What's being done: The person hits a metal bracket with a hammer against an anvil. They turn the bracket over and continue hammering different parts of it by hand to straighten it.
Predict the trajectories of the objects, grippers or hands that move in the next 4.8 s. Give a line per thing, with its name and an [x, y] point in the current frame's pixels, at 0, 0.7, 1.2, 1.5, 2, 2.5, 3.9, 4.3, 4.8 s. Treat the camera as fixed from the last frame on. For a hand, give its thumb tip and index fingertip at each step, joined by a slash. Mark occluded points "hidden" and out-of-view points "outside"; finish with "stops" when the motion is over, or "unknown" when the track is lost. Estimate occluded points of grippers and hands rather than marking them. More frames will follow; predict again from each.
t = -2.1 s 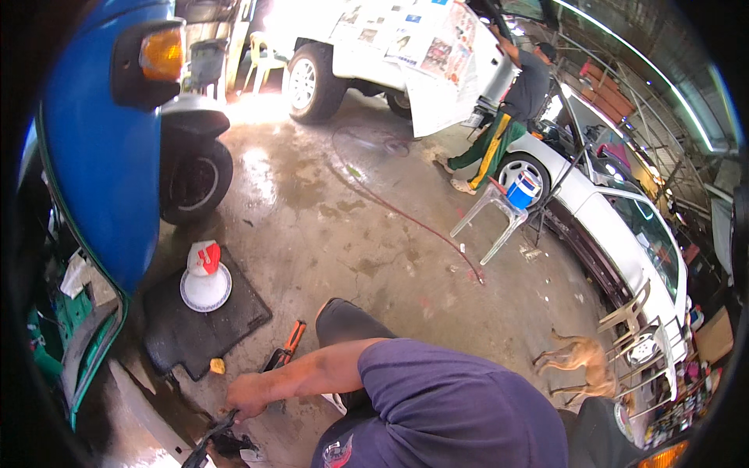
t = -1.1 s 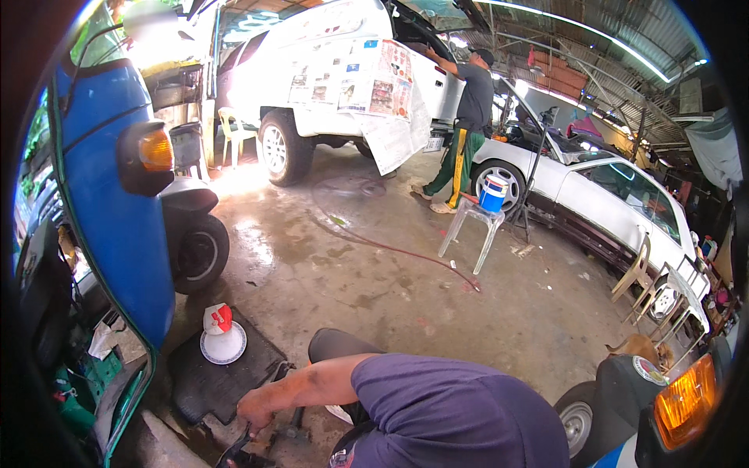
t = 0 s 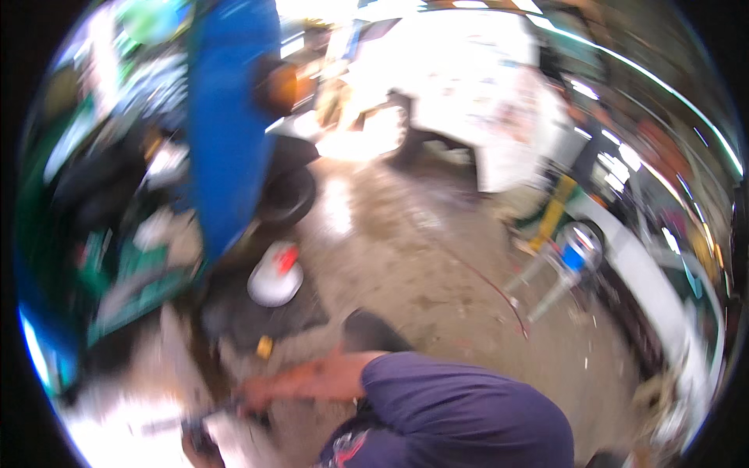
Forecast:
dark gray metal bracket: [197, 421] [193, 403] [200, 407] [198, 407] [196, 406] [197, 403] [170, 364] [165, 336] [212, 396]
wooden-handled pick hammer: hidden hidden hidden [271, 361] [271, 361] [271, 361] [275, 368] [239, 364] [234, 341]
left hand: [191, 420]/[190, 410] [201, 415]/[203, 411] [195, 411]/[202, 407] [189, 410]/[199, 408] [240, 406]/[246, 409] [239, 388]/[251, 385] [214, 386]/[216, 379] [246, 383]/[233, 377] [221, 431]/[175, 394]
right hand: [245, 409]/[240, 394] [248, 394]/[249, 384] [249, 397]/[253, 391] [247, 398]/[253, 394] [244, 397]/[257, 397] [249, 394]/[256, 389] [286, 376]/[282, 379] [275, 389]/[265, 378] [283, 332]/[267, 330]

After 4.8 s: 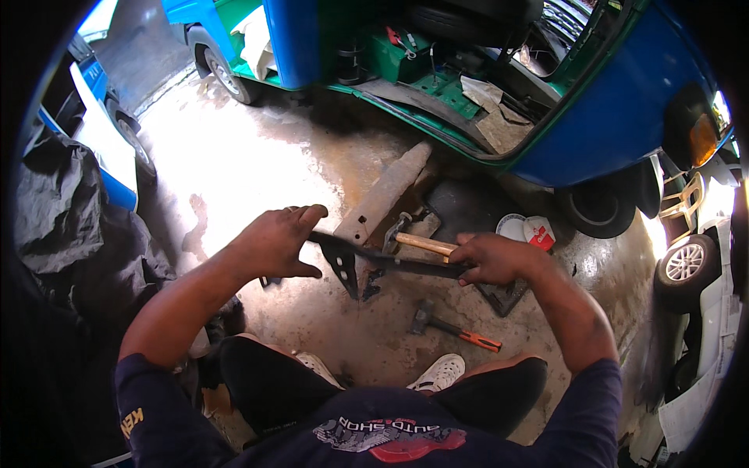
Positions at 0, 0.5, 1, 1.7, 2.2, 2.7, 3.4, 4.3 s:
dark gray metal bracket: [349, 249] [329, 235] [345, 242] [341, 239] [337, 240] [341, 239] [342, 245] [355, 247]
wooden-handled pick hammer: [421, 243] [435, 105] [403, 225] [353, 225] [367, 215] [346, 220] [351, 189] [375, 246]
left hand: [315, 274]/[322, 211] [311, 262]/[301, 270] [334, 258]/[325, 269] [334, 253]/[324, 262] [335, 253]/[326, 263] [336, 255]/[327, 263] [336, 259]/[325, 264] [341, 262]/[328, 264]
right hand: [461, 286]/[452, 268] [474, 154]/[457, 129] [406, 259]/[417, 224] [375, 255]/[363, 219] [383, 245]/[390, 207] [377, 242]/[366, 211] [382, 219]/[373, 185] [395, 277]/[392, 246]

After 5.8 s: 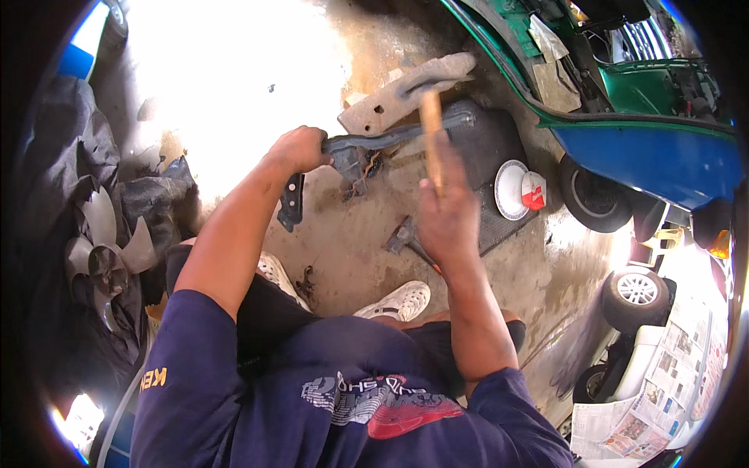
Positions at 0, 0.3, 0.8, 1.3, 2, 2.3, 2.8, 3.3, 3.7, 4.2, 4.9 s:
dark gray metal bracket: [360, 145] [365, 149] [366, 131] [365, 142] [362, 153] [350, 121] [357, 121] [361, 125] [359, 127] [367, 124] [398, 125]
wooden-handled pick hammer: [432, 129] [396, 171] [411, 140] [467, 132] [410, 166] [496, 155] [459, 164] [425, 165] [374, 71] outside [386, 132]
left hand: [330, 163]/[321, 152] [334, 161]/[325, 149] [334, 154]/[322, 141] [338, 162]/[322, 147] [335, 174]/[322, 156] [320, 115]/[301, 121] [344, 135]/[343, 148] [362, 155]/[360, 154] [356, 158]/[338, 150] [359, 155]/[344, 150] [374, 154]/[361, 148]
right hand: [431, 184]/[442, 138] [398, 209]/[402, 170] [410, 191]/[418, 146] [430, 198]/[447, 156] [418, 210]/[424, 170] [478, 209]/[497, 170] [453, 211]/[469, 170] [428, 209]/[435, 164] [417, 156]/[399, 93] [389, 88]/[338, 22] [430, 164]/[402, 125]

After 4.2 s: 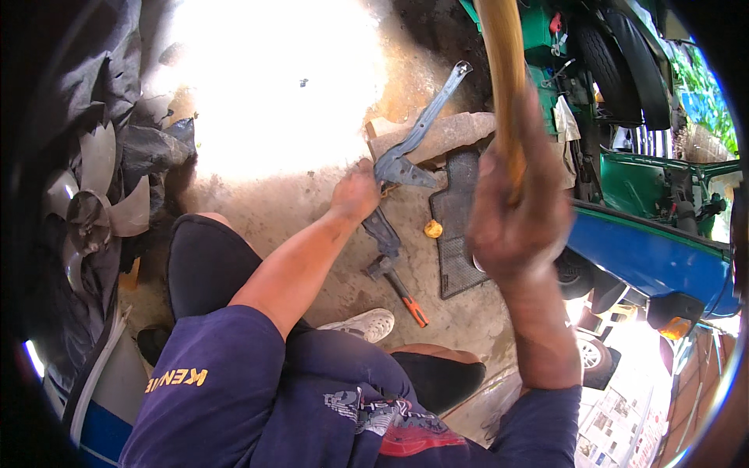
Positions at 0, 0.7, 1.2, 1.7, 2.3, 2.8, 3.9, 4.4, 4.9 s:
dark gray metal bracket: [394, 157] [422, 168] [418, 170] [399, 166] [413, 168] [388, 153] [385, 152] [387, 157] [389, 163]
wooden-handled pick hammer: [503, 58] [423, 177] [437, 214] [489, 161] [441, 204] [441, 183] [485, 129] [475, 128] [494, 155]
left hand: [378, 183]/[364, 173] [391, 187]/[380, 176] [381, 190]/[376, 181] [383, 200]/[362, 194] [381, 193]/[363, 188] [353, 183]/[340, 182] [345, 171]/[336, 168] [347, 175]/[338, 173] [349, 177]/[342, 174]
right hand: [479, 164]/[483, 98] [452, 220]/[439, 177] [455, 244]/[450, 214] [473, 224]/[498, 183] [439, 239]/[449, 224] [439, 216]/[445, 208] [459, 171]/[475, 165] [453, 172]/[469, 158] [454, 188]/[469, 180]

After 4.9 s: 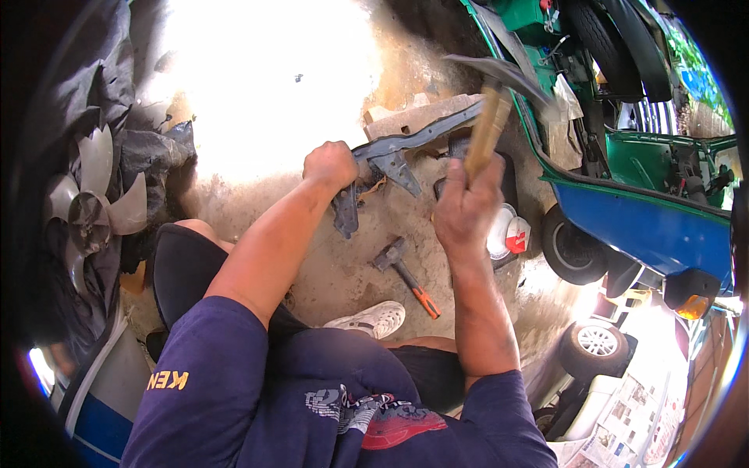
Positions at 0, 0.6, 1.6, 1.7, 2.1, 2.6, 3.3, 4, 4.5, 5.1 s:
dark gray metal bracket: [385, 149] [399, 154] [397, 147] [396, 145] [391, 143] [389, 143] [361, 139] [374, 133] stops
wooden-handled pick hammer: [488, 126] [419, 177] [422, 167] [414, 166] [426, 154] [422, 160] [447, 131] [472, 146] [554, 152] [669, 148]
left hand: [345, 166]/[338, 164] [354, 168]/[344, 165] [349, 170]/[339, 168] [350, 167]/[341, 165] [347, 166]/[335, 167] [339, 168]/[326, 170] [320, 169]/[306, 174] [327, 162]/[312, 166] [329, 166]/[315, 169] [335, 172]/[322, 174]
right hand: [449, 164]/[465, 155] [423, 206]/[433, 194] [420, 195]/[434, 188] [413, 198]/[426, 190] [414, 189]/[425, 185] [416, 189]/[427, 184] [432, 168]/[444, 161] [448, 177]/[454, 165] [515, 158]/[530, 149] [620, 122]/[618, 122]

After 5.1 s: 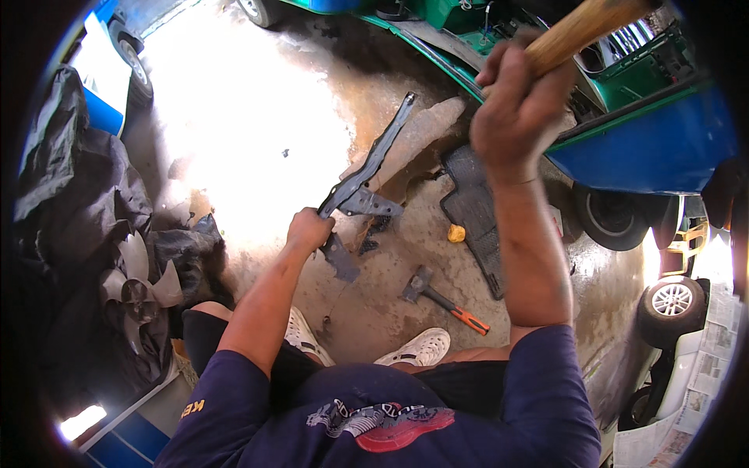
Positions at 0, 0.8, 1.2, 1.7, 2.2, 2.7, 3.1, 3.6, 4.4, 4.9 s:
dark gray metal bracket: [356, 184] [377, 181] [367, 178] [369, 178] [370, 178] [370, 179] [368, 179] [375, 177] [361, 169] [368, 182]
wooden-handled pick hammer: [579, 29] [424, 147] [471, 108] [462, 112] [442, 138] [460, 160] [457, 148] [430, 168] [476, 177] [458, 192]
left hand: [331, 224]/[323, 229] [343, 218]/[335, 220] [343, 218]/[333, 221] [343, 217]/[334, 221] [342, 215]/[331, 223] [341, 214]/[332, 223] [338, 215]/[329, 221] [343, 214]/[334, 220] [358, 232]/[358, 232] [353, 212]/[357, 232]
right hand: [503, 46]/[511, 47] [430, 170]/[440, 168] [453, 157]/[463, 158] [439, 166]/[450, 160] [443, 172]/[445, 160] [435, 188]/[438, 180] [444, 181]/[446, 179] [434, 199]/[440, 198] [473, 215]/[479, 212] [454, 229]/[467, 204]

